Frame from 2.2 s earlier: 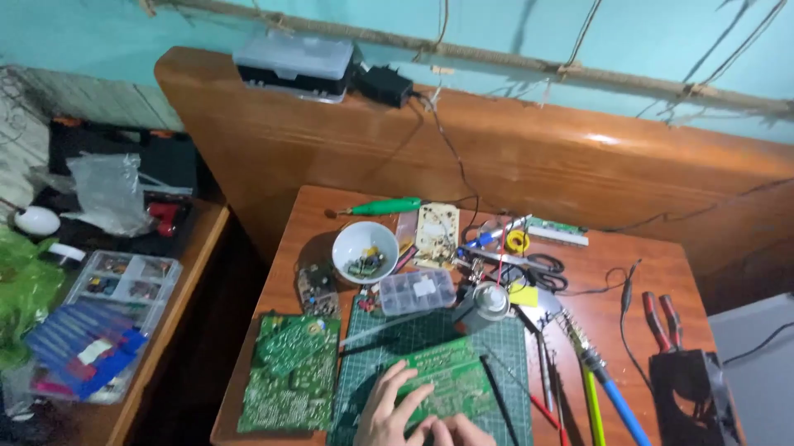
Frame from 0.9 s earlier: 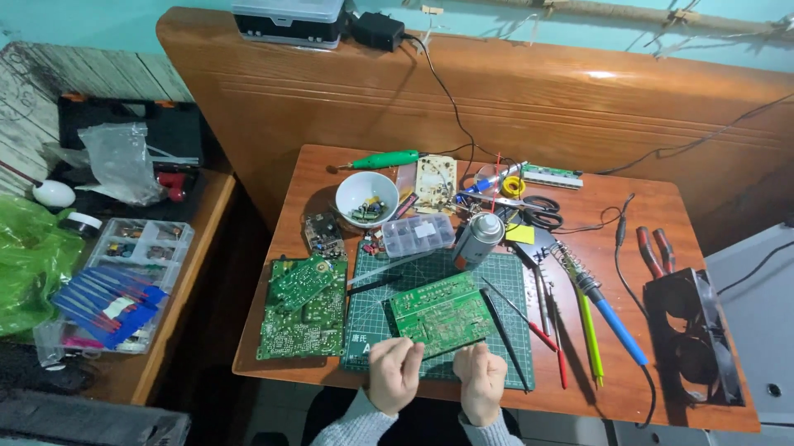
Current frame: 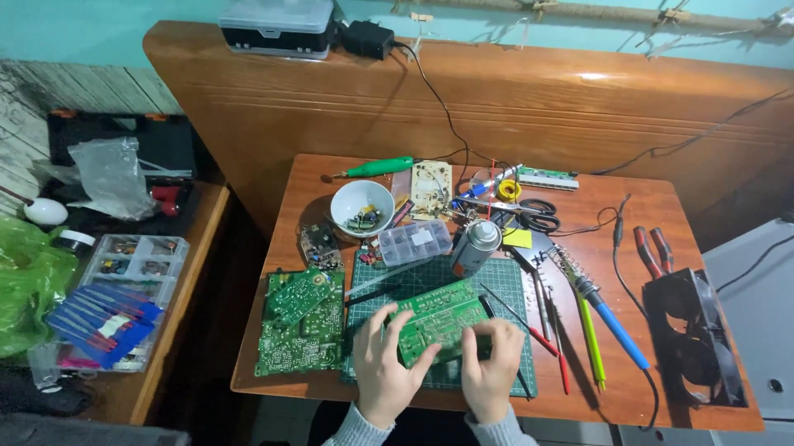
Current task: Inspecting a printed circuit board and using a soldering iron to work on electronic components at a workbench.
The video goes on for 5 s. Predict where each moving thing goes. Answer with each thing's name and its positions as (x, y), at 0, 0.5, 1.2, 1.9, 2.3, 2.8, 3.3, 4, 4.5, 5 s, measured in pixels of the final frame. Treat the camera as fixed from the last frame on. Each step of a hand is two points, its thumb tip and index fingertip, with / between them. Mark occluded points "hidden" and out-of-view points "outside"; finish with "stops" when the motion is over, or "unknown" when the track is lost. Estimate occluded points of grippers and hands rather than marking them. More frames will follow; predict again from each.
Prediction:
green rectangular circuit board: (437, 322) (438, 324) (444, 338) (439, 334) (432, 322) (428, 328) (422, 328) (429, 336) (434, 341) (427, 325)
left hand: (431, 339)/(410, 319) (434, 362)/(422, 315) (425, 353)/(423, 325) (421, 347)/(394, 300) (389, 327)/(381, 292) (402, 336)/(376, 294) (392, 335)/(370, 295) unknown
right hand: (470, 332)/(471, 346) (473, 326)/(480, 312) (485, 320)/(482, 314) (481, 312)/(478, 305) (478, 316)/(482, 291) (480, 321)/(479, 296) (476, 324)/(476, 293) unknown

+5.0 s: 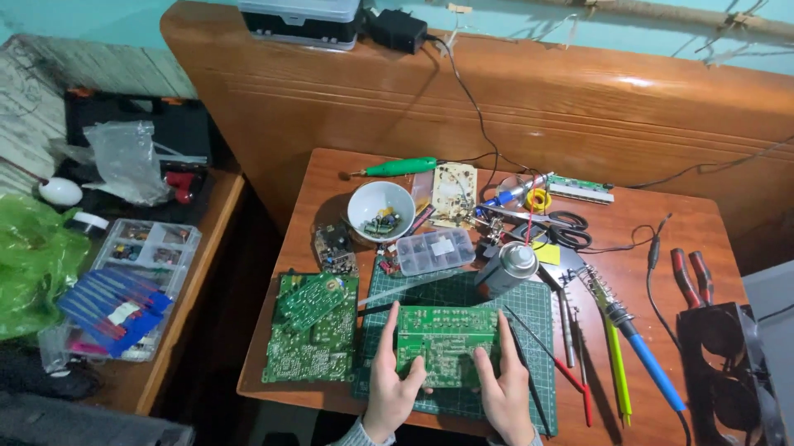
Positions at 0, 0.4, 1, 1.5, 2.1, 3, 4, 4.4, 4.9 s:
green rectangular circuit board: (447, 346) (442, 350) (444, 345) (442, 345) (444, 349) (442, 350) (443, 331) (428, 326) (424, 325)
left hand: (422, 353)/(392, 302) (415, 357)/(389, 307) (414, 344)/(389, 305) (421, 347)/(391, 306) (435, 341)/(393, 307) (432, 338)/(393, 302) (422, 352)/(380, 305) (414, 349)/(385, 312) (409, 352)/(383, 322)
right hand: (481, 348)/(503, 309) (477, 353)/(500, 313) (477, 347)/(500, 311) (500, 356)/(504, 316) (501, 372)/(505, 321) (488, 366)/(504, 322) (505, 356)/(519, 312) (513, 335)/(544, 301) (630, 334)/(647, 318)

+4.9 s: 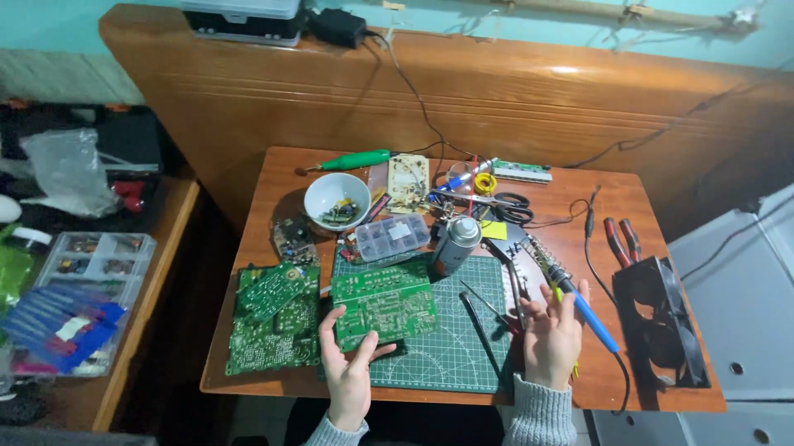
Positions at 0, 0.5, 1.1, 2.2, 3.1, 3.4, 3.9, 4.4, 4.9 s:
green rectangular circuit board: (383, 305) (387, 306) (384, 307) (394, 321) (392, 325) (388, 323) stops
blue-handled soldering iron: (573, 295) (596, 325) (520, 353) (497, 361) (483, 362) (480, 369) (473, 366) (474, 369) (466, 370)
left hand: (370, 332)/(344, 307) (375, 332)/(353, 308) (373, 333)/(353, 314) (426, 356)/(400, 299) (415, 358)/(402, 310) (414, 352)/(400, 307) stops
right hand: (568, 293)/(583, 279) (602, 329)/(600, 313) (521, 339)/(522, 346) (492, 347)/(486, 336) (467, 352)/(477, 347) (470, 354)/(476, 355) (465, 354)/(470, 356) (463, 355)/(467, 357) (454, 360)/(461, 360)

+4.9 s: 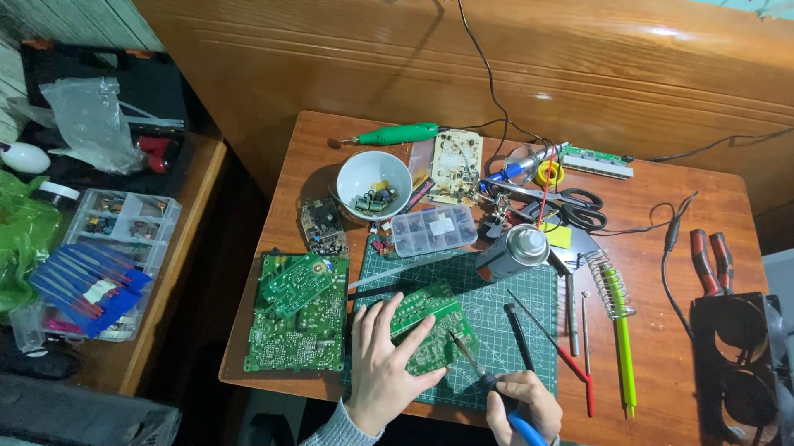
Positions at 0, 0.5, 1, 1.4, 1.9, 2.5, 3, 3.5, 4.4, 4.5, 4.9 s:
blue-handled soldering iron: (505, 404) (505, 409) (493, 407) (517, 396) (516, 390) (504, 401) (505, 404) (509, 407) stops
right hand: (491, 391)/(500, 392) (486, 392)/(497, 401) (478, 393)/(486, 400) (510, 388)/(515, 377) (508, 381)/(518, 378) (490, 388)/(502, 394) (491, 391)/(503, 396) (493, 391)/(505, 399) (500, 387)/(509, 393) stops

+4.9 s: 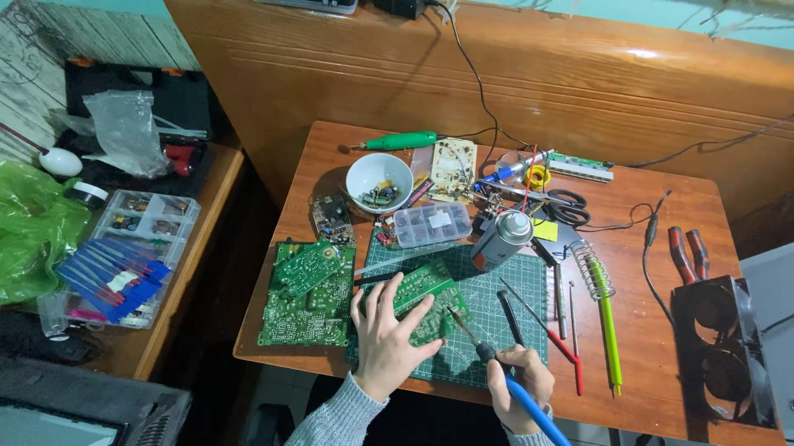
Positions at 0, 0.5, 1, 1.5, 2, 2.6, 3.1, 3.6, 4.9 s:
blue-handled soldering iron: (504, 375) (506, 371) (501, 372) (509, 373) (501, 373) (503, 375) (509, 372) (517, 372) (527, 372)
right hand: (491, 360)/(499, 365) (498, 356)/(505, 361) (490, 357)/(499, 361) (497, 356)/(504, 361) (490, 357)/(497, 362) (492, 358)/(497, 363) (498, 355)/(502, 361) (506, 351)/(511, 361) (518, 347)/(515, 361)

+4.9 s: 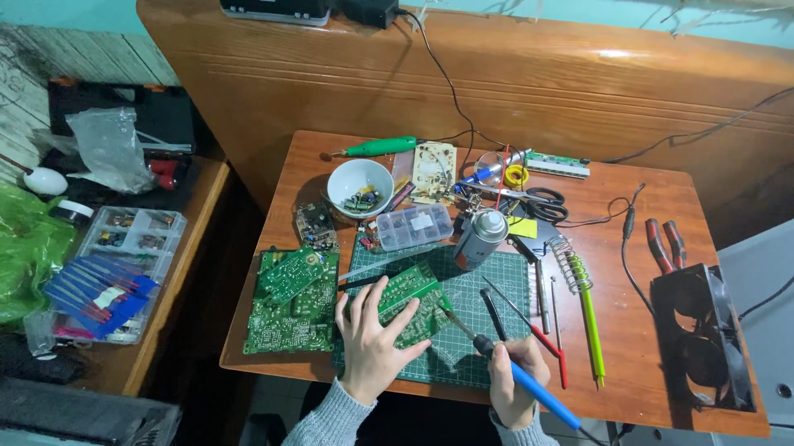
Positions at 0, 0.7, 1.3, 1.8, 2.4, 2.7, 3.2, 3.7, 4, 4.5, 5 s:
blue-handled soldering iron: (509, 367) (490, 371) (490, 373) (493, 370) (488, 372) stops
right hand: (499, 343)/(497, 357) (480, 353)/(487, 365) (483, 354)/(488, 363) (482, 352)/(488, 363) (472, 356)/(483, 355) (465, 359)/(475, 355) stops

